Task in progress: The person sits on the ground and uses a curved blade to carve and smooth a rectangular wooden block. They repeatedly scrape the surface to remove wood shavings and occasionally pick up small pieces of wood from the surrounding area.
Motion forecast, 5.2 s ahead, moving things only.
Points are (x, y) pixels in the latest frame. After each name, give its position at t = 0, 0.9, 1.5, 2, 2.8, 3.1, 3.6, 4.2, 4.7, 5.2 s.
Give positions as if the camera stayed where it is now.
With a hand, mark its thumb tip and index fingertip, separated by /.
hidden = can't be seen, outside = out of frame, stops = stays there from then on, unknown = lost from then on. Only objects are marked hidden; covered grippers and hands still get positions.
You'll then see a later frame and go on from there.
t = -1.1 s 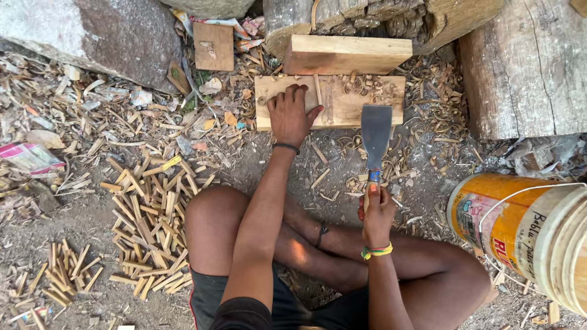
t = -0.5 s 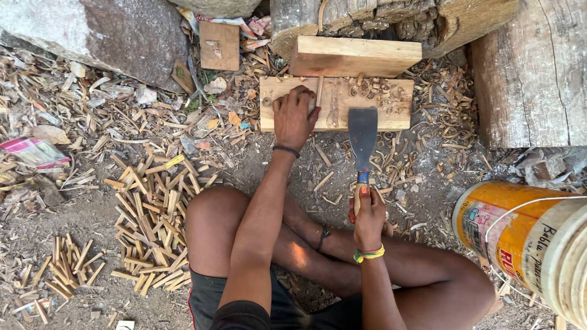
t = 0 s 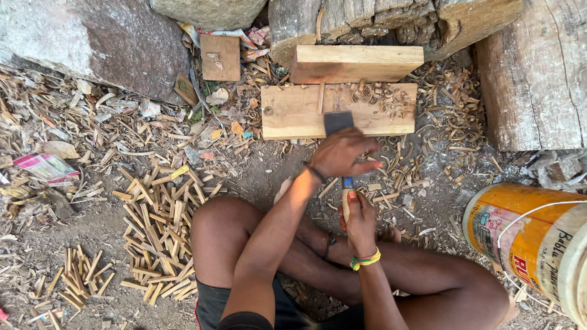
wide-bladed chisel with blue collar and wooden handle: (347, 174) (342, 173) (334, 162) (336, 137) (360, 170) (357, 170) (353, 164) (346, 164) (341, 151) (342, 140)
left hand: (378, 165)/(372, 151) (372, 152)/(362, 153) (365, 148)/(353, 147) (370, 115)/(360, 114) (389, 164)/(376, 158) (383, 166)/(369, 160) (379, 156)/(365, 153) (374, 145)/(380, 131) (367, 130)/(378, 113) (364, 115)/(370, 103)
right hand: (353, 194)/(343, 201) (348, 194)/(338, 199) (335, 182)/(329, 193) (330, 144)/(322, 159) (365, 181)/(357, 192) (362, 184)/(354, 195) (359, 179)/(352, 191) (348, 182)/(341, 194) (342, 167)/(335, 180) (347, 150)/(339, 163)

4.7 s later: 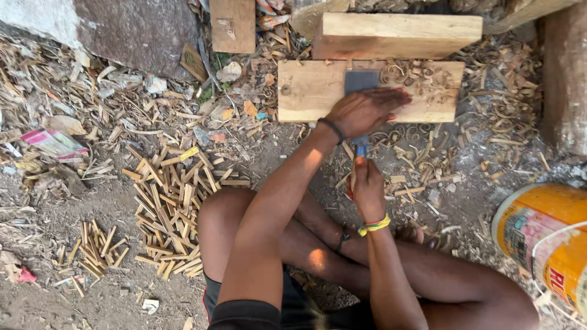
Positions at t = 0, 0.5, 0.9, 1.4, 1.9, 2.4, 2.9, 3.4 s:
wide-bladed chisel with blue collar and wooden handle: (360, 142) (363, 128) (423, 168) (391, 168) (393, 166) (368, 173) (360, 171) (359, 142)
small thin wooden stick: (349, 66) (349, 66) (349, 66) (354, 76) (354, 79) (349, 83) (349, 83) hidden
left hand: (393, 119)/(408, 100) (391, 100)/(400, 85) (350, 111)/(345, 81) (354, 104)/(347, 88) (363, 110)/(348, 71) (408, 172)/(417, 134) (398, 157)/(406, 117) (399, 104)/(408, 79)
right hand: (360, 161)/(352, 174) (368, 141)/(358, 154) (412, 186)/(398, 192) (386, 191)/(377, 198) (390, 189)/(379, 191) (374, 188)/(363, 195) (364, 187)/(355, 198) (361, 153)/(353, 166)

